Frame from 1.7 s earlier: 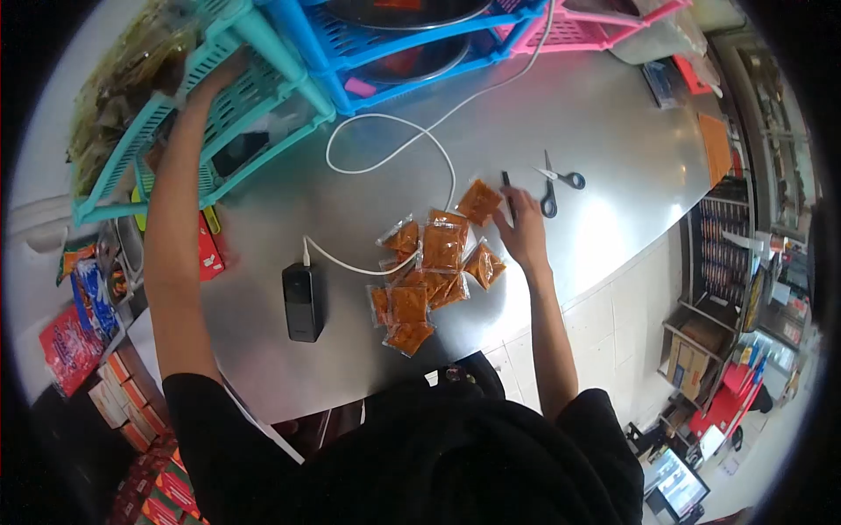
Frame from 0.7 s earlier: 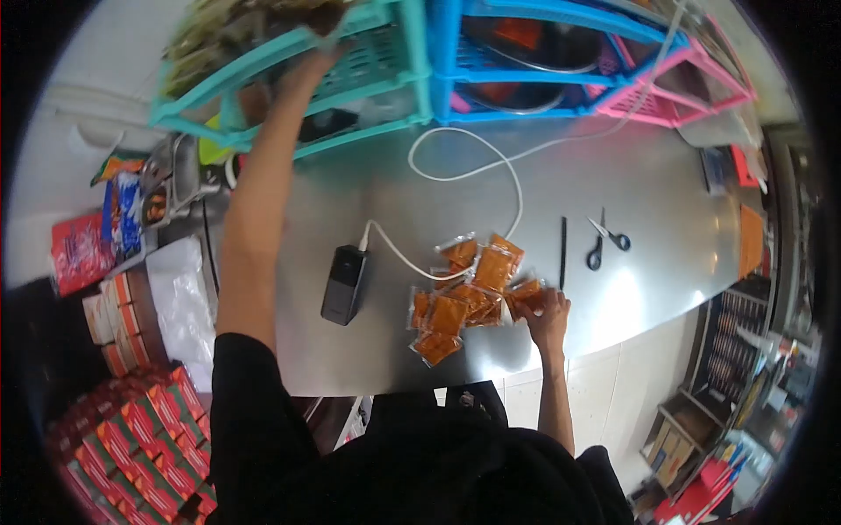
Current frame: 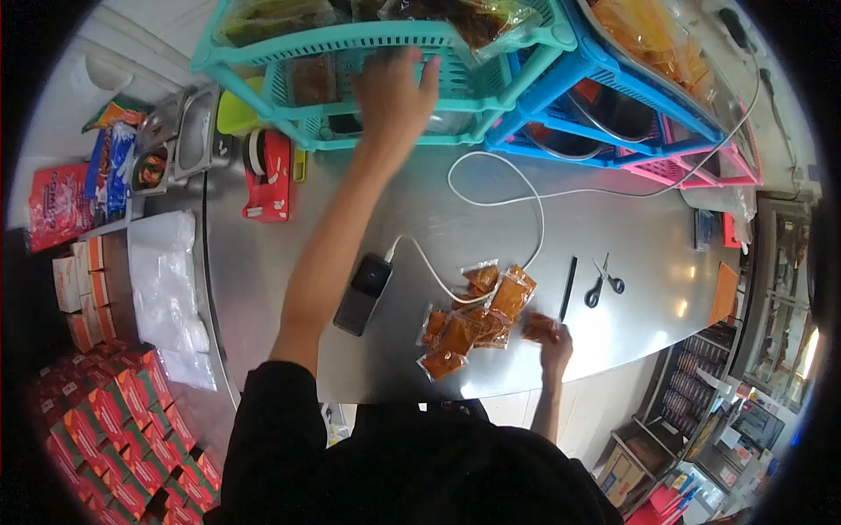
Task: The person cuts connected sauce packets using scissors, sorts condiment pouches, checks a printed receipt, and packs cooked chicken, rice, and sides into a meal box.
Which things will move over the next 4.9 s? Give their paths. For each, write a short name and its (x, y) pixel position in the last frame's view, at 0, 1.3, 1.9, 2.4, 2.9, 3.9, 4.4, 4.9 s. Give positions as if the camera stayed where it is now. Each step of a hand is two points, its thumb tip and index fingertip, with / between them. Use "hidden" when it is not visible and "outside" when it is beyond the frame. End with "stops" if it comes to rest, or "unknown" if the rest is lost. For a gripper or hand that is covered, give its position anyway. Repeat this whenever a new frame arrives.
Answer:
black power bank: (363, 294) (584, 207) outside outside stops
white charging cable: (536, 197) (551, 300) (510, 204) (512, 201) (512, 201) (676, 155) outside outside
small stack of orange sauce packets: (540, 328) (289, 230) (346, 246) (427, 69) hidden hidden hidden hidden
left hand: (434, 64)/(418, 59) (277, 227)/(277, 195) (337, 236)/(350, 213) (418, 56)/(406, 46) (421, 12)/(400, 17) unknown
right hand: (545, 332)/(549, 326) (630, 266)/(659, 184) outside (632, 220)/(612, 206) (589, 252)/(590, 249) (617, 149)/(558, 75) unknown

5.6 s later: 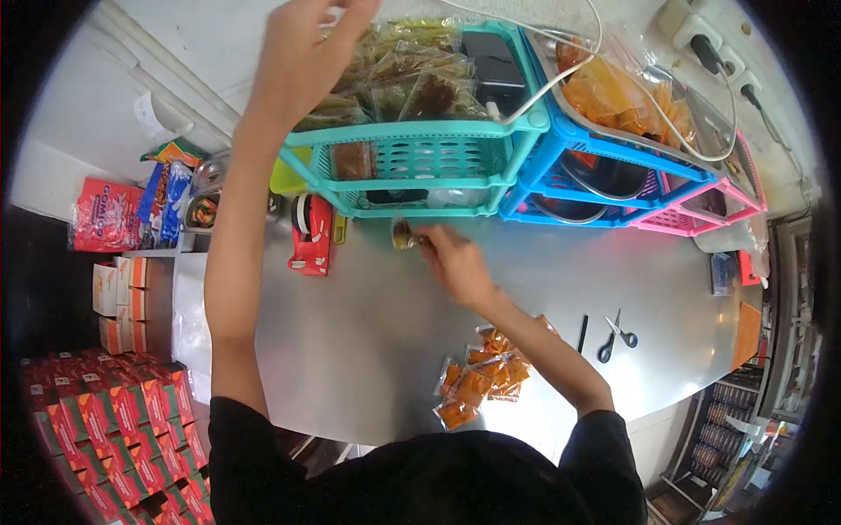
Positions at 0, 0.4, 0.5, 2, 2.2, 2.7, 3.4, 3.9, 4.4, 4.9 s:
black-handled scissors: (616, 336) (616, 336) (616, 336) (616, 336) (616, 336) (619, 333) (609, 306) hidden hidden hidden
dark green condiment pouch: (406, 235) (412, 67) hidden hidden hidden hidden hidden hidden hidden hidden
left hand: outside (405, 93)/(410, 86) (404, 115)/(411, 104) (468, 121)/(458, 101) (473, 122)/(463, 104) (473, 128)/(470, 115) (370, 311)/(370, 309) (357, 322)/(358, 322) (459, 348)/(455, 340) (501, 321)/(493, 314)
right hand: (429, 249)/(419, 232) (412, 75)/(427, 72) (414, 84)/(418, 74) (599, 342)/(596, 337) (619, 355)/(629, 349) (626, 341)/(639, 333) (603, 312)/(607, 308) (368, 186)/(375, 191) (525, 348)/(534, 331) (526, 358)/(538, 344)

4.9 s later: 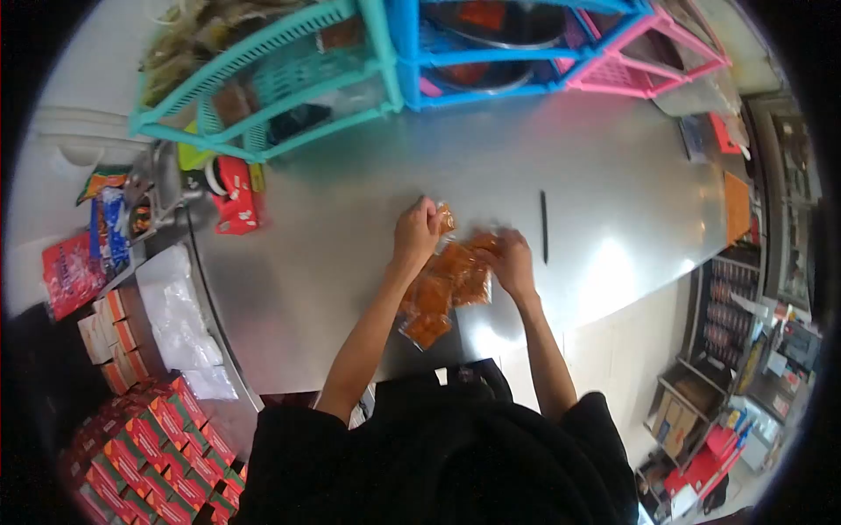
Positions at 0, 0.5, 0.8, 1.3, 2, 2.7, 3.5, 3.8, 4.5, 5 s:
bunch of orange sauce packets: (442, 219) (420, 193) (410, 189) (381, 171) (349, 39) (338, 45) (338, 45) (338, 45) hidden hidden
bunch of orange sauce packets: hidden (434, 246) (434, 246) (434, 246) (434, 246) (482, 211) (479, 264) (443, 236) (347, 48) (338, 53)
left hand: (442, 217)/(431, 211) (395, 181)/(409, 178) (402, 206)/(407, 185) (371, 168)/(381, 149) (358, 29)/(352, 19) (425, 229)/(418, 222) (422, 235)/(418, 239) (430, 226)/(440, 223) (349, 42)/(351, 29) (338, 54)/(342, 34)
right hand: (481, 251)/(491, 233) (428, 191)/(425, 175) (424, 168)/(426, 149) (400, 143)/(398, 122) (521, 228)/(513, 227) (484, 211)/(494, 202) (480, 268)/(484, 256) (452, 229)/(465, 207) (512, 244)/(497, 231) (528, 271)/(526, 260)

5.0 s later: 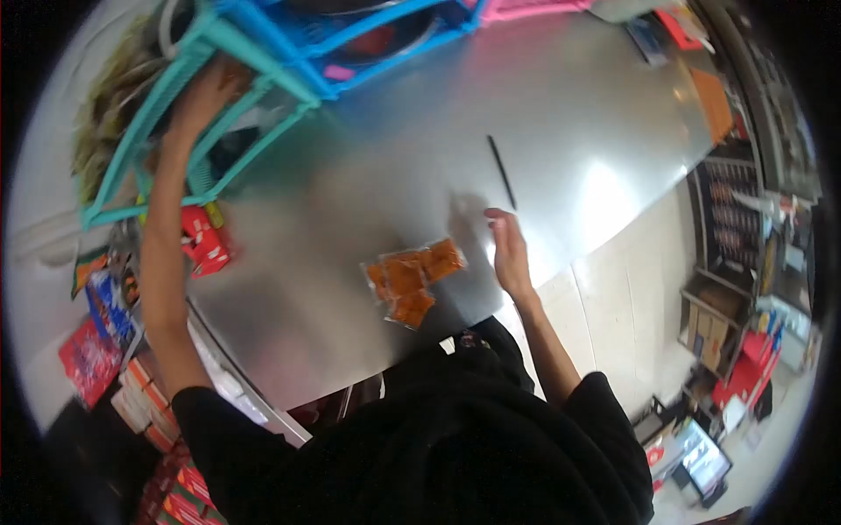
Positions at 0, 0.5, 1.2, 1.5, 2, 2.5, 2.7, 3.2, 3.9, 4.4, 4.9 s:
bunch of orange sauce packets: (405, 276) (405, 276) (412, 272) (415, 264) (353, 275) (391, 272) (391, 270) (375, 271) (349, 277) (236, 193) (231, 81)
left hand: (234, 80)/(232, 60) (237, 79)/(230, 53) (405, 274)/(393, 270) (400, 269)/(391, 271) (337, 272)/(339, 258) (361, 270)/(369, 255) (358, 270)/(376, 253) (349, 278)/(366, 257) (324, 285)/(336, 265) (208, 200)/(229, 174) (231, 76)/(221, 64)
right hand: (491, 225)/(488, 212) (462, 250)/(451, 224) (459, 261)/(458, 240) (426, 260)/(429, 258) (413, 300)/(404, 282) (400, 271)/(406, 251) (398, 266)/(407, 247) (391, 279)/(394, 270) (353, 265)/(363, 243) (339, 227)/(338, 205) (452, 227)/(441, 226)

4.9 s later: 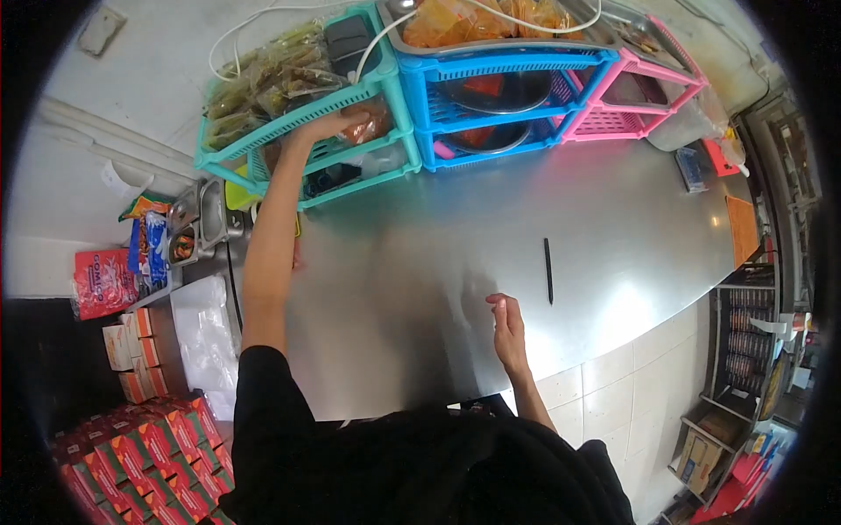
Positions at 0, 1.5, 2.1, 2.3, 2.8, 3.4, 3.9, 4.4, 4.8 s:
black pen: (548, 270) (555, 331) (631, 322) (642, 294) (688, 234) hidden hidden hidden hidden
left hand: (371, 119)/(360, 103) (435, 311)/(421, 289) (644, 317)/(639, 324) (656, 289)/(651, 294) (688, 245)/(684, 231) (769, 310)/(772, 302) (777, 330)/(776, 326) stops
right hand: (502, 300)/(491, 299) (548, 352)/(552, 351) (641, 378)/(639, 376) (678, 358)/(678, 355) (710, 303)/(707, 305) (742, 364)/(740, 364) (774, 342)/(773, 342) (784, 334)/(786, 334) (783, 332)/(784, 332)

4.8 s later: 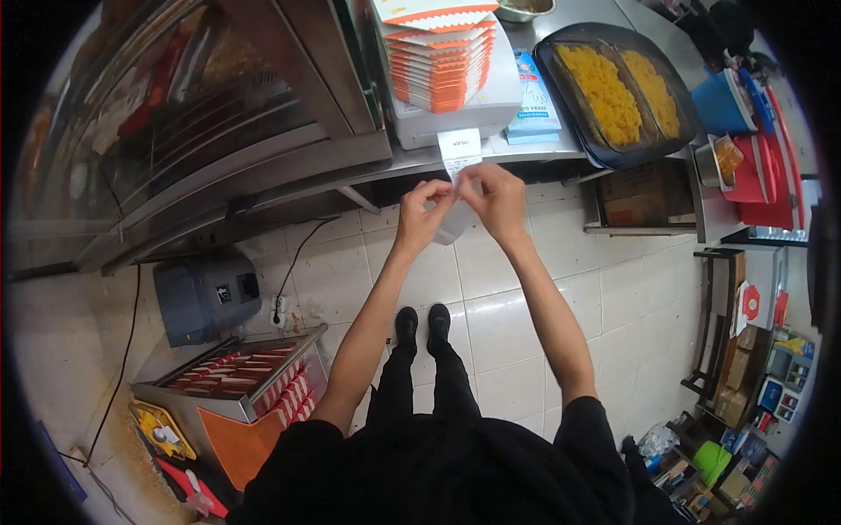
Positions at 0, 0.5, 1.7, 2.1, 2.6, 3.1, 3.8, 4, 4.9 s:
white printed order label: (460, 181) (471, 180) (132, 241) (39, 157) (62, 276) hidden hidden hidden hidden
red chicken meal box: (141, 99) (141, 99) (141, 99) (141, 99) (170, 88) (145, 209) (190, 340) (211, 418) outside
left hand: (454, 197)/(453, 190) (452, 195)/(453, 190) (53, 356)/(44, 320) unknown

